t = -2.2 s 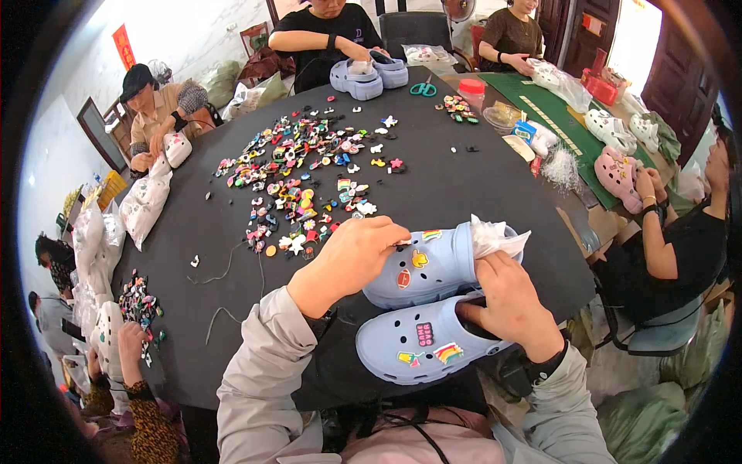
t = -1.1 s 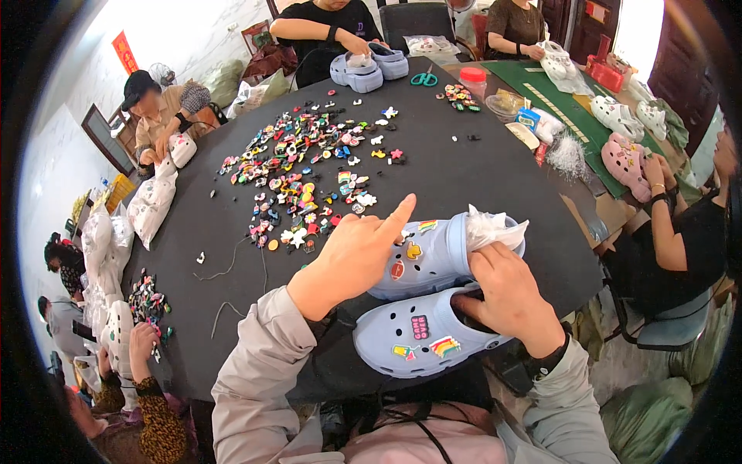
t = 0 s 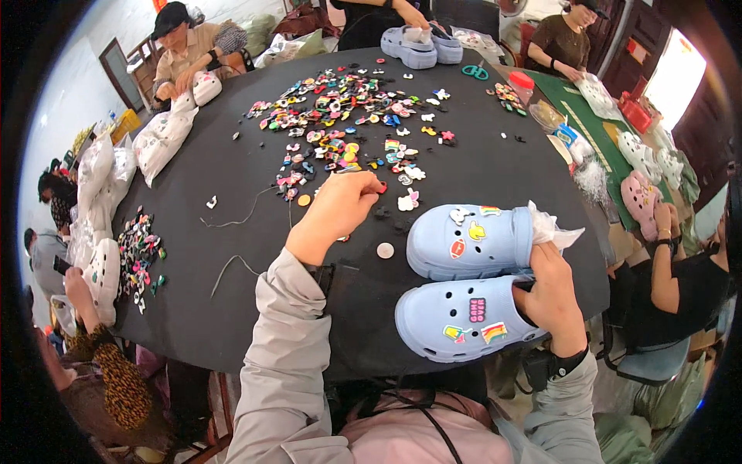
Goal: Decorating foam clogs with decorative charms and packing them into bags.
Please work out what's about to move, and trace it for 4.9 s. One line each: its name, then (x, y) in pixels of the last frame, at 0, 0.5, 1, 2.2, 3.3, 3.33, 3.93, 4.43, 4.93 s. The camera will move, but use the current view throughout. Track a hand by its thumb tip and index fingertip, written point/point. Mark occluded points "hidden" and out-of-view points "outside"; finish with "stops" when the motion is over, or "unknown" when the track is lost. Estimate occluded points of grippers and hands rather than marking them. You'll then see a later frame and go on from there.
light blue clog with football charm: (478, 241) (472, 239) (471, 237) (486, 237) (483, 243) (483, 242) (488, 239) (521, 221) (636, 208)
light blue clog with game-over charm: (473, 318) (475, 317) (473, 316) (473, 318) (475, 317) (475, 317) (479, 315) (498, 298) (614, 216)
black and white charm: hidden (382, 212) (383, 205) (447, 288) (448, 283) (448, 284) (446, 281) (446, 281) hidden
left hand: (373, 193)/(377, 185) (372, 216)/(371, 209) (374, 206)/(374, 199) (438, 293)/(454, 282) (429, 324)/(461, 287) (430, 328)/(462, 290) (428, 321)/(463, 285) (358, 241)/(360, 219) (371, 263)/(374, 242)
right hand: (508, 286)/(523, 252) (513, 284)/(524, 244) (513, 283)/(524, 245) (503, 286)/(522, 257) (501, 284)/(521, 257) (500, 284)/(520, 257) (499, 284)/(520, 256) (527, 271)/(546, 254) (635, 227)/(644, 227)

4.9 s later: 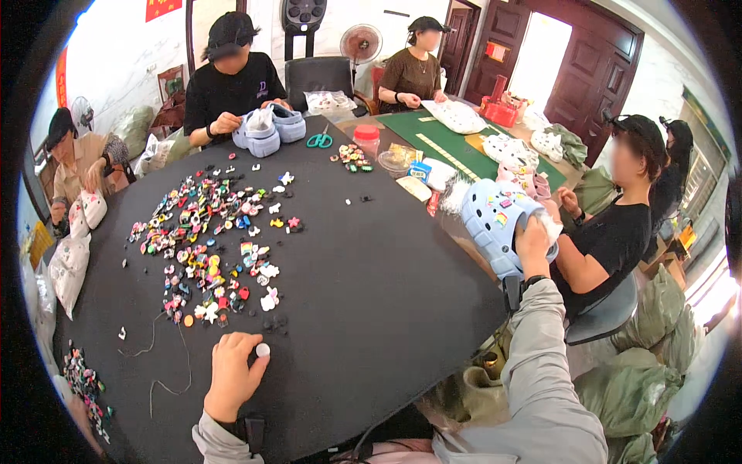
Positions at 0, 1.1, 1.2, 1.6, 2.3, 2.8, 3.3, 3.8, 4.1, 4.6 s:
light blue clog with football charm: (512, 209) hidden hidden hidden (539, 206) stops
light blue clog with game-over charm: (493, 226) hidden hidden hidden (460, 241) stops
white clog with teal shirt charm: hidden hidden hidden hidden hidden hidden hidden hidden (173, 319) (204, 290)
white clog with green cartoon charm: hidden hidden hidden hidden hidden hidden hidden hidden (198, 373) (212, 351)
translucent plastic shoe bag: (70, 269) (70, 269) (70, 269) (70, 269) (70, 269) (70, 269) (68, 277) (95, 314) (170, 352) (206, 325)
left hand: (264, 359)/(259, 341) (218, 426)/(204, 407) (205, 449)/(196, 435) outside (109, 349)/(112, 341) (71, 310)/(79, 317) (87, 310)/(90, 315) (158, 301)/(158, 306) (242, 418)/(241, 405) (144, 335)/(149, 327)
right hand: (520, 225)/(529, 220) (419, 303)/(417, 284) (418, 300)/(418, 281) (385, 329)/(374, 307) (342, 424)/(312, 393) (320, 431)/(310, 393) (312, 433)/(301, 394) (309, 420)/(297, 390) (311, 422)/(300, 395) (295, 423)/(290, 403)

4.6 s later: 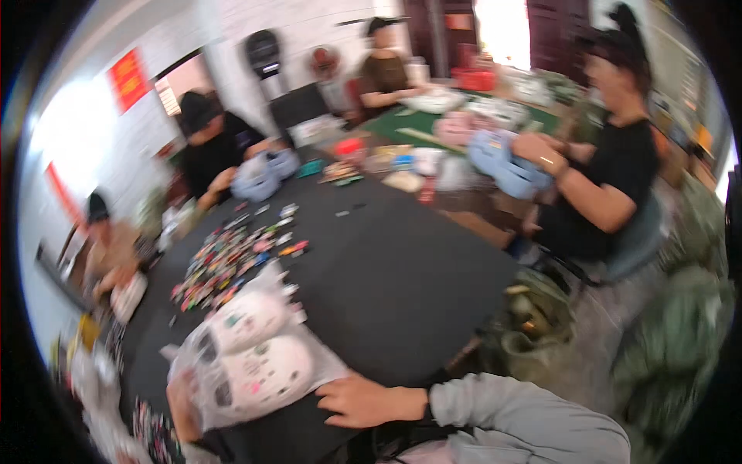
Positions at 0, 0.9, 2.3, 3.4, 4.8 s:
white clog with teal shirt charm: (241, 325) (244, 321) (295, 292) (287, 318) (286, 317)
white clog with green cartoon charm: (257, 374) (343, 314) stops
translucent plastic shoe bag: (249, 354) (281, 342) (503, 288) (412, 354) (397, 297)
left hand: (197, 371)/(202, 365) (294, 358)/(277, 311) (332, 334)/(309, 304) (347, 414)/(354, 393) (329, 366)/(312, 331)
right hand: (333, 420)/(327, 403) (353, 359)/(362, 329) (570, 281)/(575, 254) (386, 379)/(379, 366) (414, 296)/(416, 261)

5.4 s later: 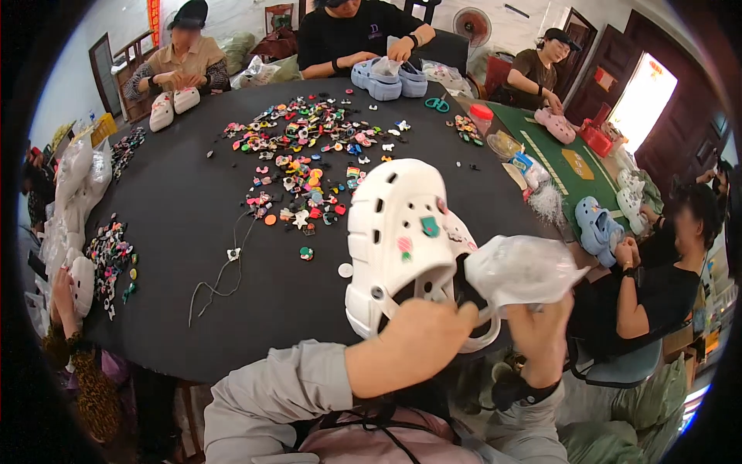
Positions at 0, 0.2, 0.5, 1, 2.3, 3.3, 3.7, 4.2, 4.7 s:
white clog with teal shirt charm: (397, 244) (390, 261) (410, 298) (410, 298) (410, 298) (393, 281) (426, 294) (426, 302) (419, 323)
white clog with green cartoon charm: (464, 261) (464, 261) (464, 261) (457, 261) (460, 266) (455, 251) (447, 238) (440, 242) (432, 254)
translucent plastic shoe bag: (522, 270) (555, 245) (529, 260) (495, 271) (486, 278) (487, 272) (489, 250) (486, 253) (484, 255)
left hand: (458, 327)/(457, 319) (473, 307)/(466, 299) (451, 204)/(454, 203) (443, 218)/(437, 205) (437, 240)/(431, 212) (353, 197)/(353, 183) (376, 291)/(372, 246) (379, 300)/(374, 250) (360, 314)/(368, 256)
right hand: (512, 289)/(516, 268) (541, 269)/(545, 245) (516, 281)/(516, 257) (484, 293)/(487, 279) (497, 299)/(491, 286) (459, 309)/(490, 266) (474, 287)/(485, 243) (474, 276)/(481, 266) (475, 299)/(492, 251)

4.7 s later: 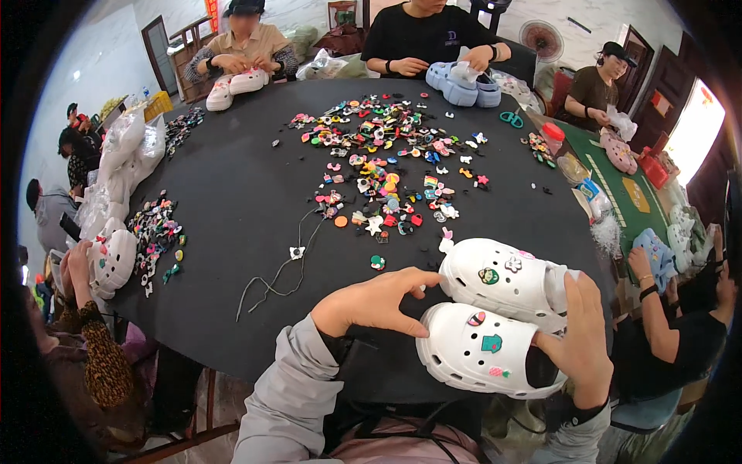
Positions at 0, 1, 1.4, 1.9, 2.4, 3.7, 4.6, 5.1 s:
small black charm: hidden (432, 214) (460, 235) hidden hidden hidden hidden hidden
small dark charm: hidden hidden hidden (405, 196) (411, 196) (428, 215) hidden hidden
left hand: (427, 333)/(442, 273) (427, 198)/(428, 200) (455, 224)/(464, 217) (407, 210)/(408, 204) (403, 190)/(418, 177) (425, 206)/(428, 207) (422, 174)/(418, 166) (359, 157)/(356, 138)
right hand: (540, 330)/(566, 285) (527, 337)/(546, 287) (525, 338)/(545, 290) (526, 337)/(546, 288) (528, 339)/(547, 289) (528, 338)/(547, 290) (526, 340)/(546, 293) (532, 344)/(548, 299)

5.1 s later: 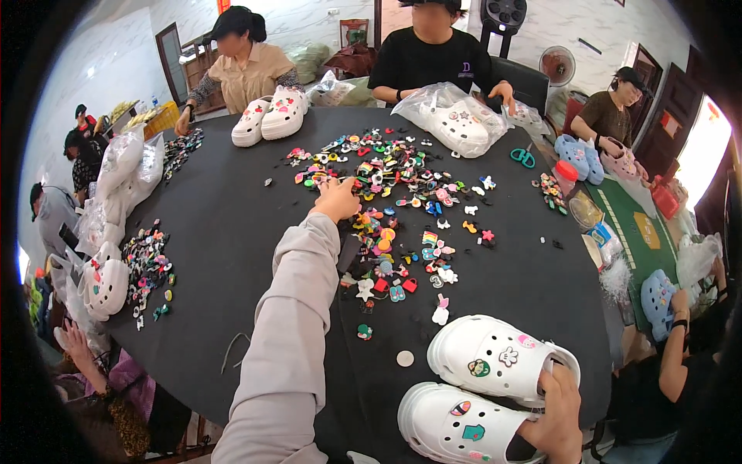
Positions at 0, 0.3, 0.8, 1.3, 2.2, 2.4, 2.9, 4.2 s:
white clog with teal shirt charm: (470, 432) (470, 426) (472, 419) (476, 418) (476, 416) (475, 418) (470, 420) (469, 424)
small colorful charm: hidden (359, 200) (390, 259) (375, 232) hidden hidden hidden hidden
left hand: (354, 200)/(352, 179) (359, 208)/(361, 199) (382, 254)/(387, 246) (368, 246)/(373, 234) (304, 280)/(302, 271) (312, 301)/(306, 290) (318, 297)/(316, 285) (490, 322)/(500, 317)
right hand: (520, 414)/(541, 374) (518, 414)/(540, 370) (513, 409)/(541, 365) (521, 404)/(544, 364) (519, 403)/(546, 363) (518, 403)/(543, 365) (512, 405)/(544, 364) (505, 410)/(540, 366)

